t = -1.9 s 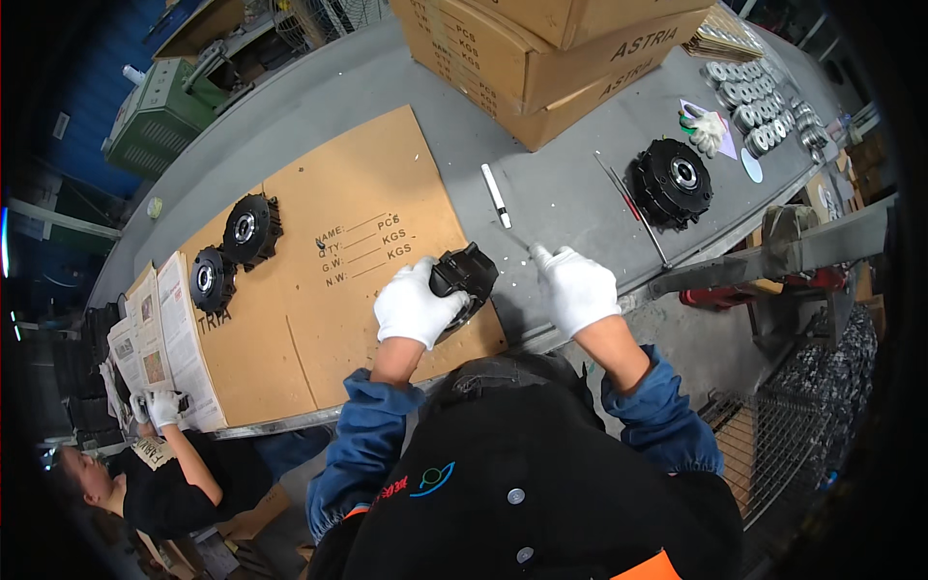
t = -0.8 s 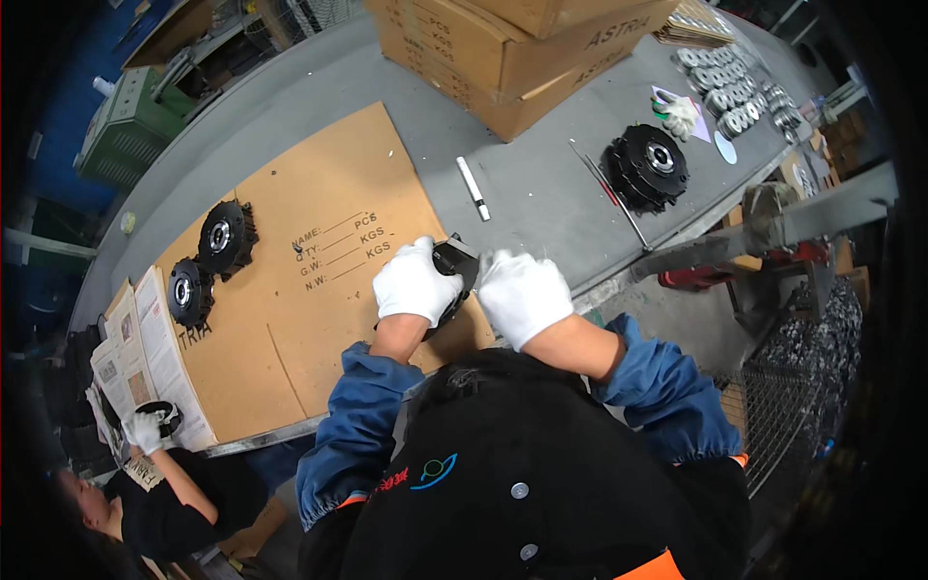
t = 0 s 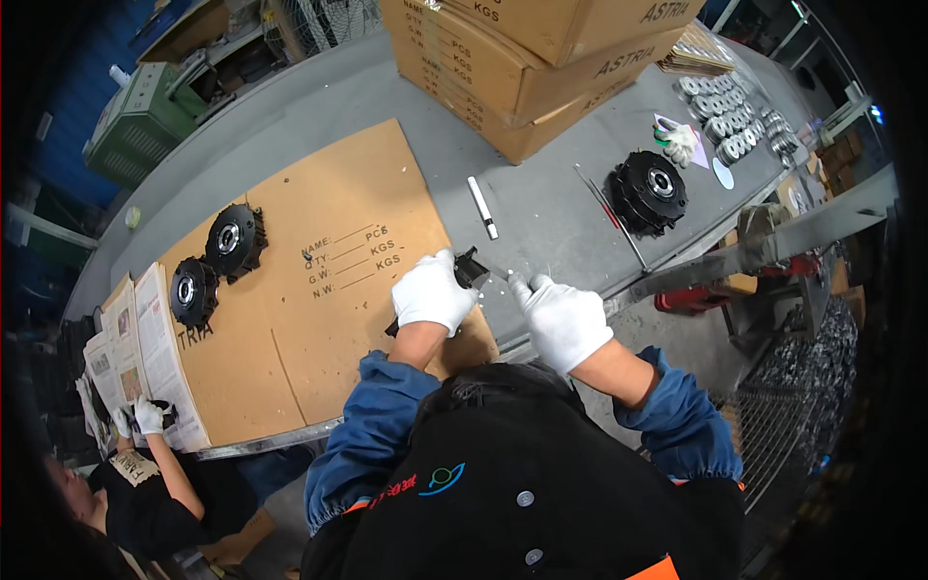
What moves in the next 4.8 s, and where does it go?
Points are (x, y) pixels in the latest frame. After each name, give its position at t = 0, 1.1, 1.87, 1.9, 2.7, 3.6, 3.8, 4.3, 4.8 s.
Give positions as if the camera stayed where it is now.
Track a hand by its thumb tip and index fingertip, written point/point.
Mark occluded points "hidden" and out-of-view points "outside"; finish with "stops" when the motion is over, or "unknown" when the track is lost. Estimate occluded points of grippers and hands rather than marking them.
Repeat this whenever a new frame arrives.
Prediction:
black round metal housing: (452, 284) (454, 284) (450, 282) (449, 282) (446, 281) (385, 316) (383, 319) (385, 318) (386, 328)
flat metal hand file: (506, 277) (513, 255) (509, 248) (510, 257) (516, 242) (414, 313) (409, 319) (401, 328) (462, 268)
left hand: (471, 291)/(447, 263) (468, 289)/(451, 263) (466, 285)/(448, 259) (465, 285)/(447, 261) (464, 286)/(444, 262) (386, 326)/(357, 299) (385, 332)/(358, 306) (392, 336)/(361, 316) (390, 352)/(358, 327)
right hand: (539, 304)/(521, 272) (522, 273)/(518, 262) (533, 279)/(521, 254) (535, 287)/(523, 262) (527, 260)/(524, 250) (451, 337)/(437, 318) (443, 338)/(431, 328) (432, 349)/(426, 337) (485, 294)/(484, 278)

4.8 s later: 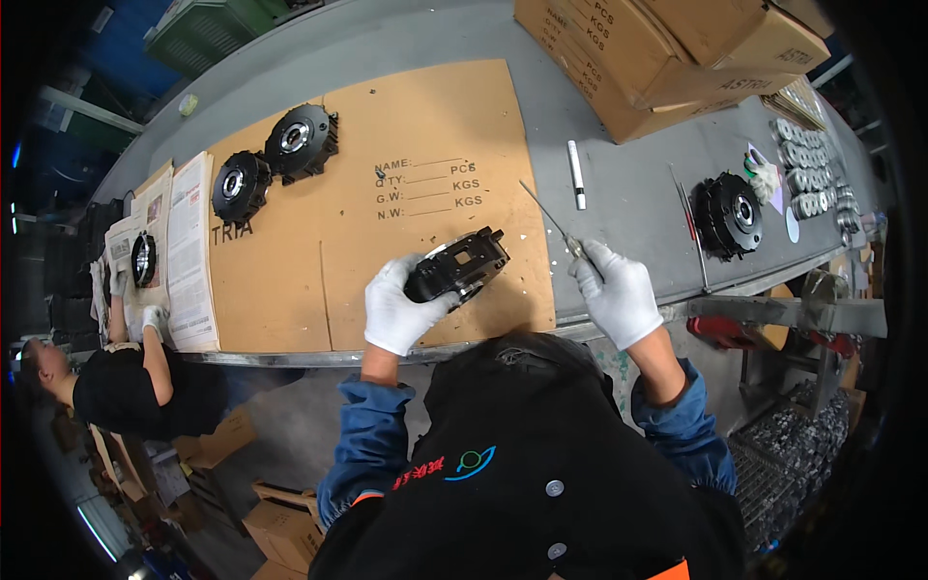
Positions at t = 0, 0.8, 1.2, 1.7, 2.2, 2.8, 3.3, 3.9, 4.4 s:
black round metal housing: (455, 270) (453, 272) (465, 270) (473, 277) (467, 281) (459, 283) (460, 288) (465, 292) (457, 290)
flat metal hand file: (560, 231) (498, 285) (503, 285) (540, 258) (510, 296) (514, 292) (498, 303) (490, 290) (494, 308)
left hand: (453, 296)/(424, 262) (470, 279)/(430, 257) (484, 273)/(451, 265) (487, 285)/(461, 270) (482, 290)/(452, 269) (476, 294)/(442, 270) (475, 295)/(442, 279) (470, 299)/(451, 279) (470, 302)/(438, 280)
right hand: (578, 264)/(579, 248) (527, 324)/(521, 292) (535, 326)/(525, 297) (566, 291)/(561, 268) (541, 323)/(529, 305) (547, 323)/(533, 296) (533, 332)/(520, 312) (522, 322)/(511, 293) (529, 336)/(518, 318)

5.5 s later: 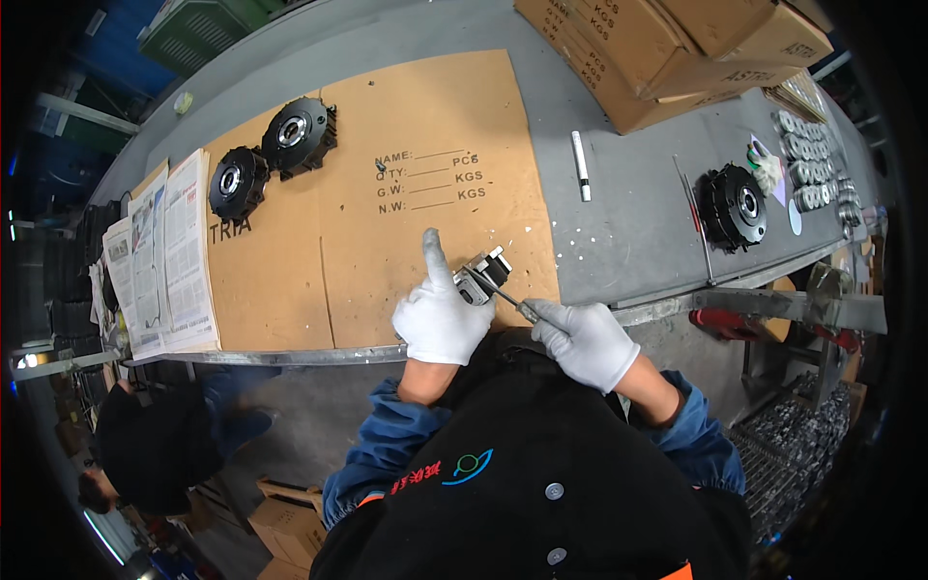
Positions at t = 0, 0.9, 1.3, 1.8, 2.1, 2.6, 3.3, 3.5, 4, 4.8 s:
black round metal housing: (470, 287) (472, 286) (479, 284) (479, 287) (481, 281) (481, 268) (493, 272) (492, 271) (495, 275) (465, 274)
flat metal hand file: (509, 297) (516, 298) (519, 293) (521, 299) (523, 284) (540, 274) (561, 245) (550, 274) (556, 250) (628, 226)
left hand: (481, 291)/(421, 232) (482, 291)/(425, 232) (489, 287)/(437, 223) (487, 288)/(435, 229) (495, 281)/(449, 217) (501, 263)/(453, 198) (515, 273)/(485, 203) (516, 269)/(478, 200) (516, 273)/(481, 203) (460, 306)/(446, 275)
right hand: (543, 323)/(530, 303) (551, 323)/(539, 304) (555, 327)/(540, 288) (552, 326)/(542, 312) (559, 321)/(550, 293) (565, 304)/(558, 280) (578, 277)/(568, 264) (575, 297)/(562, 301) (573, 279)/(572, 267) (615, 235)/(617, 227)

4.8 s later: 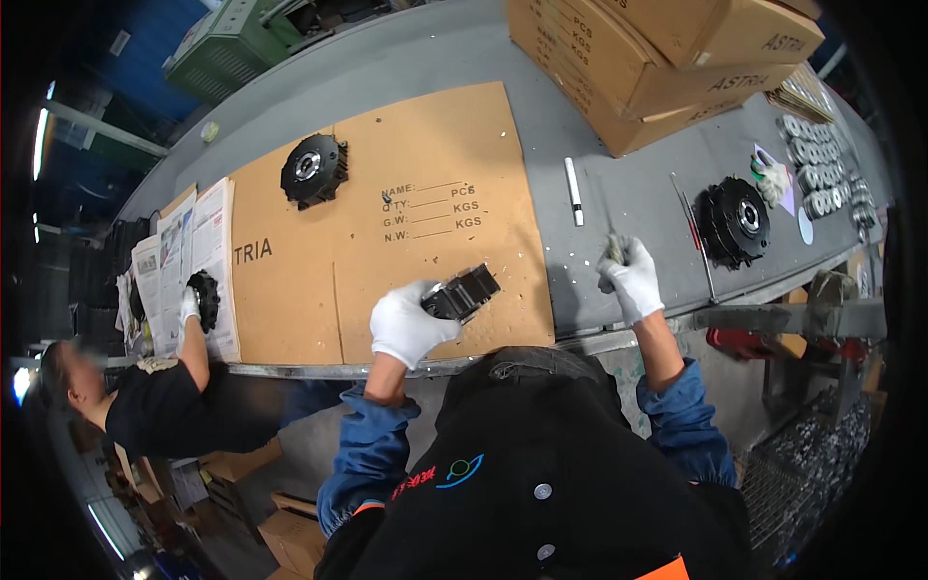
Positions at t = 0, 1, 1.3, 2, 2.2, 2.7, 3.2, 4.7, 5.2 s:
black round metal housing: (454, 297) (519, 298) (519, 290) (527, 293) (527, 294) (523, 296) (529, 300) (529, 308) (536, 310)
flat metal hand file: (615, 246) (589, 279) (611, 296) (597, 270) (598, 269) (601, 247) (600, 282) (606, 286) (585, 265)
left hand: (448, 326)/(437, 298) (506, 283)/(492, 250) (510, 277)/(511, 248) (519, 284)/(518, 252) (518, 284)/(518, 253) (510, 295)/(513, 259) (518, 302)/(523, 265) (519, 313)/(520, 274) (529, 332)/(531, 286)
right hand: (601, 257)/(604, 249) (559, 312)/(560, 303) (604, 308)/(609, 283) (607, 283)/(608, 285) (609, 283)/(612, 285) (626, 273)/(614, 261) (621, 307)/(620, 309) (623, 316)/(624, 317) (600, 286)/(596, 283)

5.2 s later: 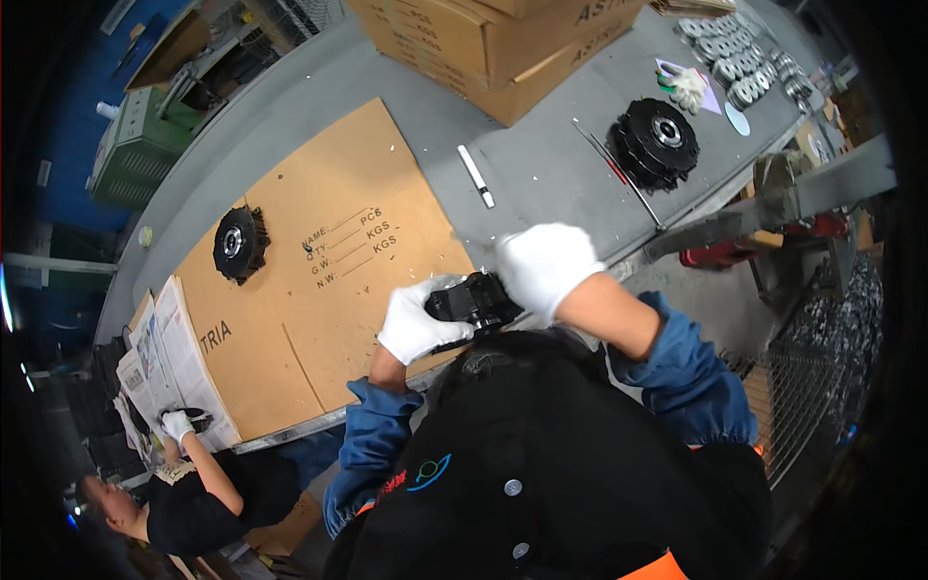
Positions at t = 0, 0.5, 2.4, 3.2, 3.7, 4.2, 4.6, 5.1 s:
black round metal housing: (470, 306) (418, 280) (425, 286) (402, 309) (411, 312) (410, 312) (397, 314) (406, 311)
flat metal hand file: (496, 248) (464, 251) (418, 291) (422, 310) (404, 309) (427, 323) (432, 291) (414, 280)
left hand: (469, 329)/(458, 283) (408, 298)/(377, 261) (442, 300)/(403, 296) (409, 306)/(353, 272) (429, 309)/(351, 281) (432, 310)/(345, 280) (407, 318)/(361, 289) (418, 315)/(399, 304)
right hand: (517, 263)/(515, 261) (497, 270)/(494, 247) (448, 310)/(440, 289) (466, 329)/(452, 302) (440, 328)/(418, 298) (461, 349)/(448, 319) (466, 314)/(453, 287) (449, 297)/(435, 277)

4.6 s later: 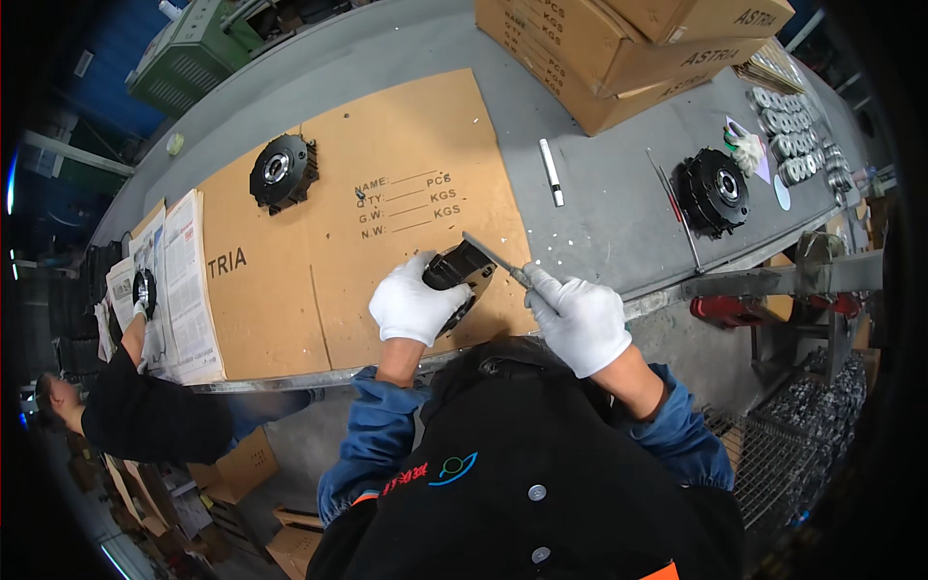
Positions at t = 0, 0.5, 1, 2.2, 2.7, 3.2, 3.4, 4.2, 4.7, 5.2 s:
black round metal housing: (451, 284) (461, 284) (464, 284) (462, 277) (477, 284) (475, 280) (473, 281) (508, 297) (471, 274) (468, 277)
flat metal hand file: (509, 268) (486, 253) (494, 250) (607, 218) (605, 213) (582, 222) (571, 239) (545, 252) (592, 227) (554, 255)
left hand: (461, 291)/(418, 250) (473, 290)/(454, 275) (484, 291)/(455, 273) (425, 332)/(406, 285) (425, 337)/(422, 275) (453, 314)/(438, 290) (472, 307)/(448, 288) (505, 329)/(492, 306) (431, 320)/(429, 282) (416, 324)/(434, 275)
right hand: (537, 299)/(531, 270) (517, 279)/(508, 256) (519, 279)/(510, 256) (597, 248)/(609, 235) (594, 246)/(599, 252) (594, 256)/(598, 229) (585, 269)/(588, 235) (567, 270)/(567, 268) (597, 247)/(603, 238) (563, 275)/(568, 264)

